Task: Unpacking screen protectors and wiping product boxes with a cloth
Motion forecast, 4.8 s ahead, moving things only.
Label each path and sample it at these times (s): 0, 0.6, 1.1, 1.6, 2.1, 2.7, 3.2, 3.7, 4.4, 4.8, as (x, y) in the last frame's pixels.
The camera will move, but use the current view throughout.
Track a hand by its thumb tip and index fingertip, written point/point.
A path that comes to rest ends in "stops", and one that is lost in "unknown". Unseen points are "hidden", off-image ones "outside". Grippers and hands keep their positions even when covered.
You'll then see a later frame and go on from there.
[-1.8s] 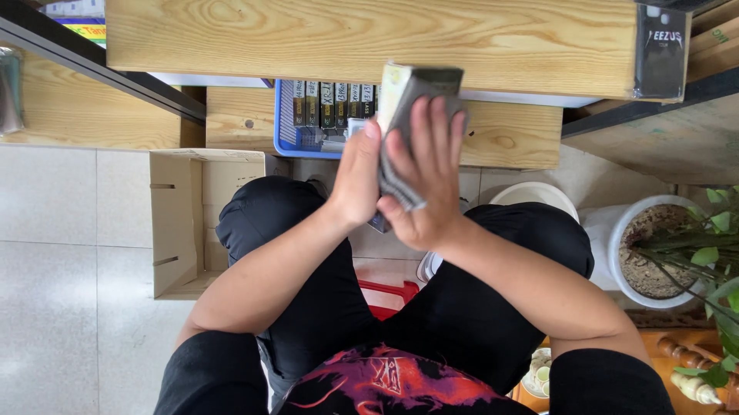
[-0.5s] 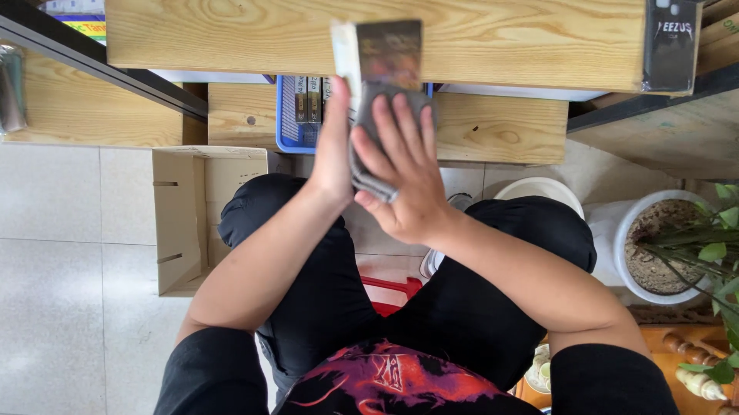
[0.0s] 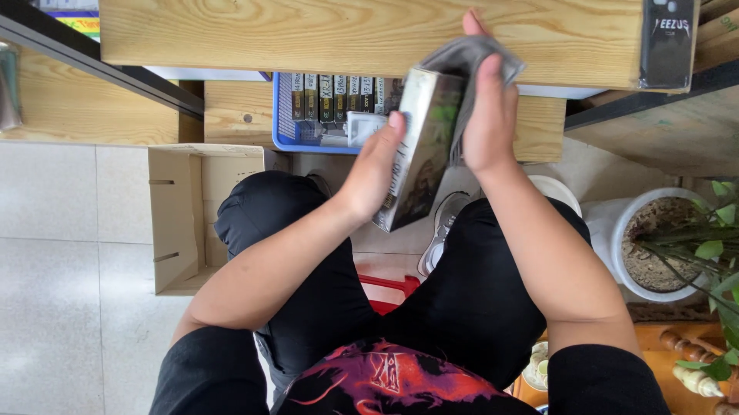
shiny screen protector box: (420, 148) (385, 91) (428, 148) (347, 82) (403, 126) (389, 118) (333, 77) (389, 114) (324, 74) (382, 101)
gray cleaning cloth: (471, 83) (393, 123) (492, 78) (406, 165) (480, 110) (446, 111) (389, 160) (443, 120) (397, 170) (479, 107)
left hand: (392, 115)/(431, 148) (346, 91)/(403, 97) (427, 169)/(422, 105) (322, 83)/(330, 68) (398, 116)/(392, 78) (391, 110)/(378, 73) (321, 63)/(329, 50) (388, 106)/(381, 67) (300, 61)/(308, 51) (379, 99)/(364, 68)
right hand: (493, 63)/(469, 23) (364, 184)/(362, 121) (522, 61)/(487, 21) (414, 218)/(402, 146) (522, 121)/(491, 53) (445, 152)/(441, 75) (396, 214)/(381, 143) (442, 163)/(434, 90) (412, 207)/(381, 144) (549, 101)/(488, 44)

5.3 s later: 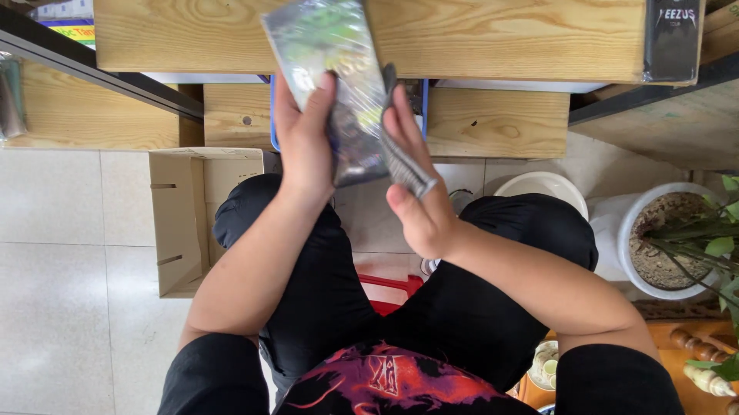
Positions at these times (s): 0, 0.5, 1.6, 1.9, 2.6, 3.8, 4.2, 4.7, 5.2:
shiny screen protector box: (337, 86) (380, 114) (284, 74) (296, 66) (407, 167) (390, 152) (383, 124) (370, 122) (358, 106)
gray cleaning cloth: (400, 144) (440, 121) (401, 163) (419, 146) (427, 114) (400, 129) (376, 159) (449, 110) (382, 150)
left hand: (329, 79)/(318, 55) (378, 114)/(354, 75) (223, 68)/(264, 34) (230, 56)/(276, 16) (397, 135)/(430, 102) (375, 109)/(371, 68) (366, 106)/(357, 59) (353, 91)/(333, 45) (359, 103)/(318, 54)
right hand: (393, 186)/(390, 114) (445, 146)/(431, 69) (428, 164)/(383, 125) (471, 131)/(443, 126) (430, 165)/(432, 86) (395, 202)/(374, 140) (391, 216)/(361, 168) (473, 124)/(448, 73) (370, 194)/(380, 130)

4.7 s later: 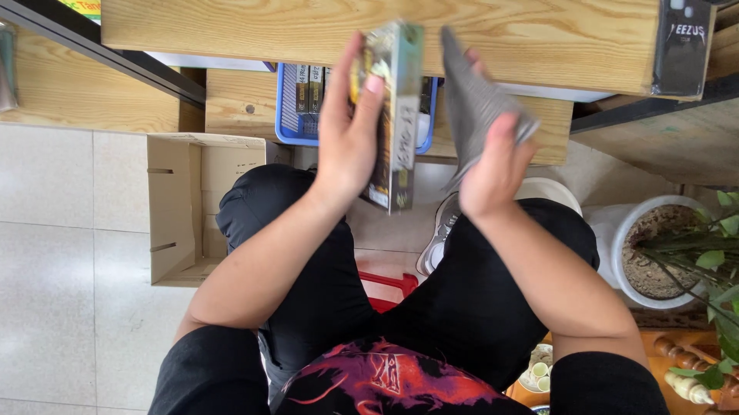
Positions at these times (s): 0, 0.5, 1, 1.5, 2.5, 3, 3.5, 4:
shiny screen protector box: (390, 118) (381, 100) (393, 105) (344, 77) (365, 86) (403, 148) (431, 151) (402, 113)
gray cleaning cloth: (476, 110) (404, 146) (419, 135) (374, 181) (379, 177) (422, 125) (498, 90) (494, 114)
left hand: (377, 84)/(359, 36) (383, 97)/(345, 44) (396, 97)/(364, 45) (316, 53)/(285, 12) (347, 65)/(327, 25) (396, 109)/(378, 57) (418, 136)/(392, 59) (385, 105)/(392, 76)
right hand: (500, 125)/(476, 73) (388, 190)/(404, 125) (397, 186)/(414, 115) (374, 228)/(363, 164) (386, 249)/(368, 183) (426, 189)/(412, 129) (514, 109)/(509, 47) (515, 151)/(492, 75)

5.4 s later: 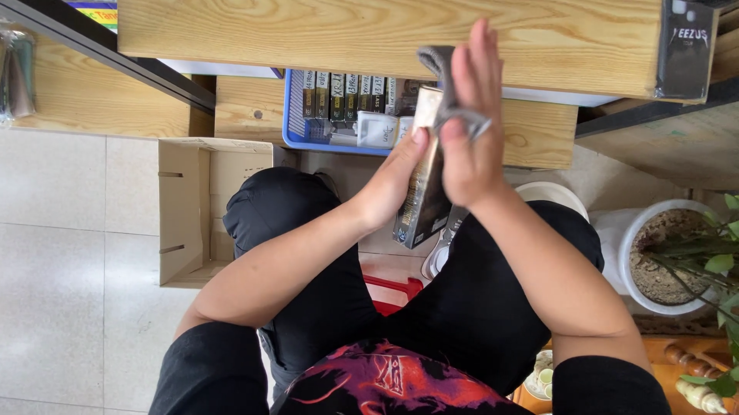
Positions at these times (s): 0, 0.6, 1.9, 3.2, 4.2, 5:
shiny screen protector box: (427, 171) (363, 92) (366, 96) (437, 160) (443, 157) (435, 142)
gray cleaning cloth: (450, 98) (376, 162) (380, 165) (485, 151) (496, 120) (496, 116)
left hand: (421, 128)/(453, 113) (320, 60)/(385, 61) (324, 67)/(390, 64) (442, 187)/(453, 119) (432, 171)/(450, 109) (404, 149)/(435, 103)
right hand: (454, 124)/(461, 49) (360, 226)/(354, 165) (360, 236)/(346, 175) (517, 209)/(456, 142) (521, 147)/(469, 94) (547, 84)/(492, 67)

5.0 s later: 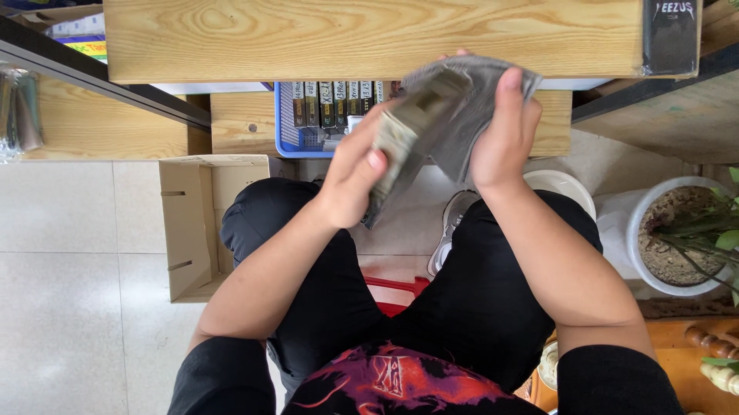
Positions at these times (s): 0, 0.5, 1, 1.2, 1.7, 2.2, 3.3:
shiny screen protector box: (410, 141) (345, 96) (393, 163) (403, 170) (390, 135) (316, 96) (298, 105)
gray cleaning cloth: (471, 110) (365, 162) (404, 118) (414, 105) (451, 101) (347, 174) (382, 211)
left hand: (377, 150)/(409, 101) (294, 77)/(362, 63) (376, 126)/(402, 162) (392, 132)/(407, 166) (379, 110)/(401, 87) (275, 73)/(330, 76) (252, 65)/(310, 79)
right hand: (516, 74)/(463, 60) (339, 225)/(328, 169) (397, 153)/(397, 80) (419, 122)/(417, 53) (484, 107)/(452, 69) (361, 240)/(328, 187) (440, 213)/(362, 181)

